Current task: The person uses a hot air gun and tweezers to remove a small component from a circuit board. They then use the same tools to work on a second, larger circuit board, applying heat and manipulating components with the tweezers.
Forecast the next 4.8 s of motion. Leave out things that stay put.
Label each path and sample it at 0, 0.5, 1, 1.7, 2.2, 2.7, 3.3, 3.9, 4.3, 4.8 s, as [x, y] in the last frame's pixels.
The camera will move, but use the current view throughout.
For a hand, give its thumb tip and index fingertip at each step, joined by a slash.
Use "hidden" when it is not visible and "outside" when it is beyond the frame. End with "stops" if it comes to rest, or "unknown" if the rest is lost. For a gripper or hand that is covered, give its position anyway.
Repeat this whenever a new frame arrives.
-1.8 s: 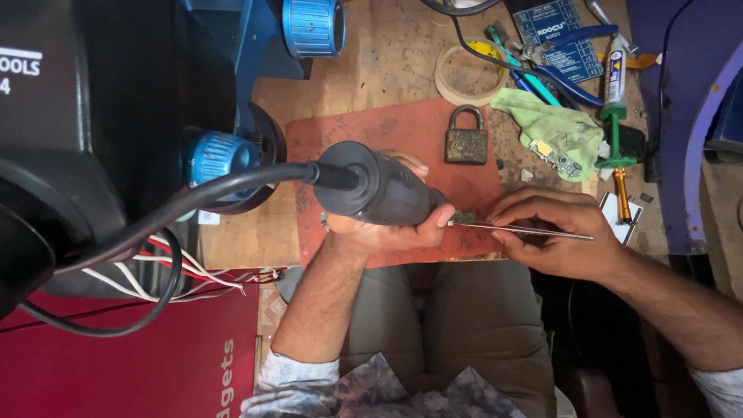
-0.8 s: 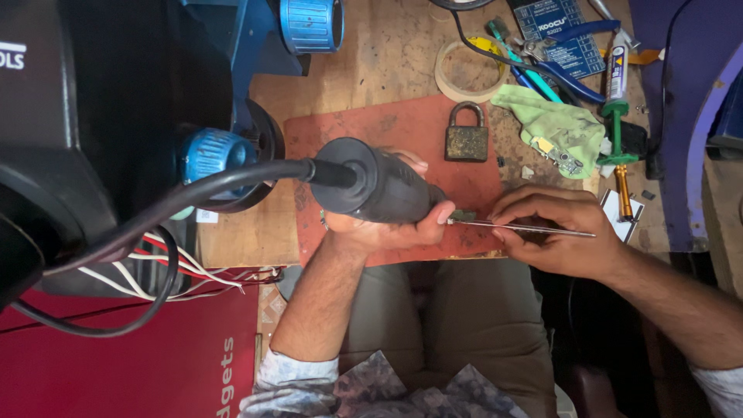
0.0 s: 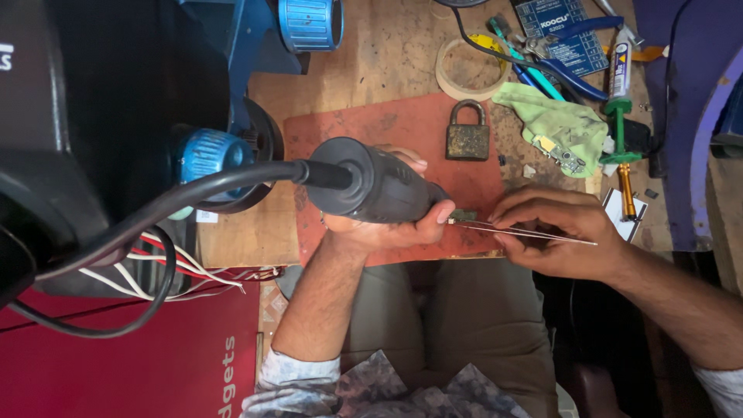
dark gray hot air gun: [374, 183] [371, 185] [371, 185] [371, 186] [371, 188] [371, 191] [359, 257] [305, 328] [311, 334] [306, 323]
metal tweezers: [526, 232] [526, 232] [531, 232] [527, 232] [542, 257] [535, 264] [553, 290] [669, 262] [526, 289] [510, 289]
left hand: [446, 207]/[411, 170] [446, 207]/[406, 169] [447, 208]/[407, 170] [445, 210]/[406, 171] [448, 213]/[408, 173] [445, 208]/[405, 167] [457, 247]/[416, 206] [396, 293]/[335, 275] [400, 291]/[339, 271] [389, 283]/[334, 263]
right hand: [499, 240]/[500, 221] [499, 239]/[500, 220] [501, 237]/[502, 223] [500, 238]/[504, 224] [514, 242]/[520, 239] [513, 250]/[519, 247] [522, 261]/[535, 263] [603, 213]/[626, 195] [508, 274]/[516, 264] [492, 272]/[499, 266]

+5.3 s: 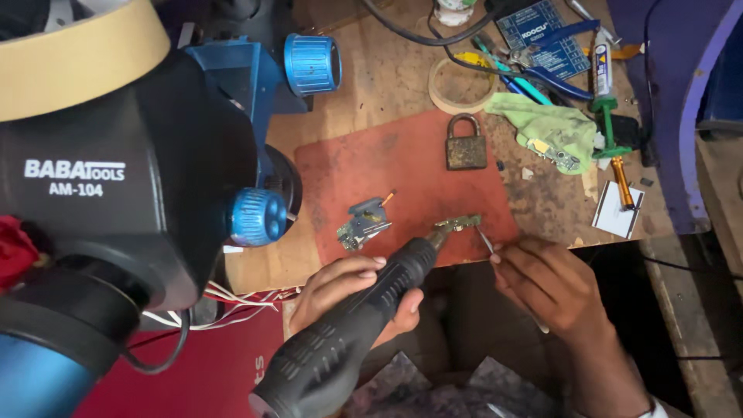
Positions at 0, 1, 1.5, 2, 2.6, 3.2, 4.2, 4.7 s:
dark gray hot air gun: [346, 325] [313, 353] [302, 353] [300, 354] [296, 353] [302, 354] [302, 354] [317, 338]
metal tweezers: [511, 279] [550, 291] [418, 297] [412, 292] [410, 288] [486, 271] [478, 226] [507, 233]
small narrow green circuit board: [457, 223] [521, 206] stops
larger circuit board with black module: [365, 223] [365, 223] [365, 223] [362, 218] [359, 216] [422, 214] [440, 223] [452, 216]
left hand: [416, 287]/[381, 283] [382, 302]/[325, 293] [375, 293]/[321, 296] [374, 291]/[322, 293] [376, 293]/[313, 293] [375, 301]/[321, 295] [376, 305]/[319, 296] [396, 284]/[348, 279]
right hand: [501, 264]/[501, 256] [535, 257]/[547, 255] [409, 278]/[406, 267] [405, 278]/[400, 264] [404, 271]/[399, 257] [467, 255]/[483, 250] [450, 237]/[456, 206] [474, 234]/[490, 215]

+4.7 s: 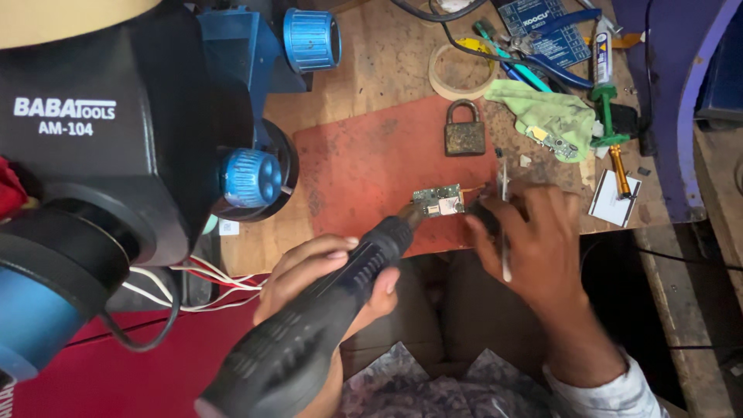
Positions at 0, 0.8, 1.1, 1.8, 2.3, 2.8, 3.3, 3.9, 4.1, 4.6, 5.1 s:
dark gray hot air gun: [313, 313] [378, 184] [367, 166] [363, 173] [363, 170] [365, 172] stops
left hand: [393, 263]/[345, 255] [447, 186]/[412, 147] [437, 187]/[406, 149] stops
right hand: [472, 220]/[488, 200] [479, 221]/[481, 199] [492, 206]/[496, 190] [479, 213]/[483, 206] [480, 219]/[488, 202] stops

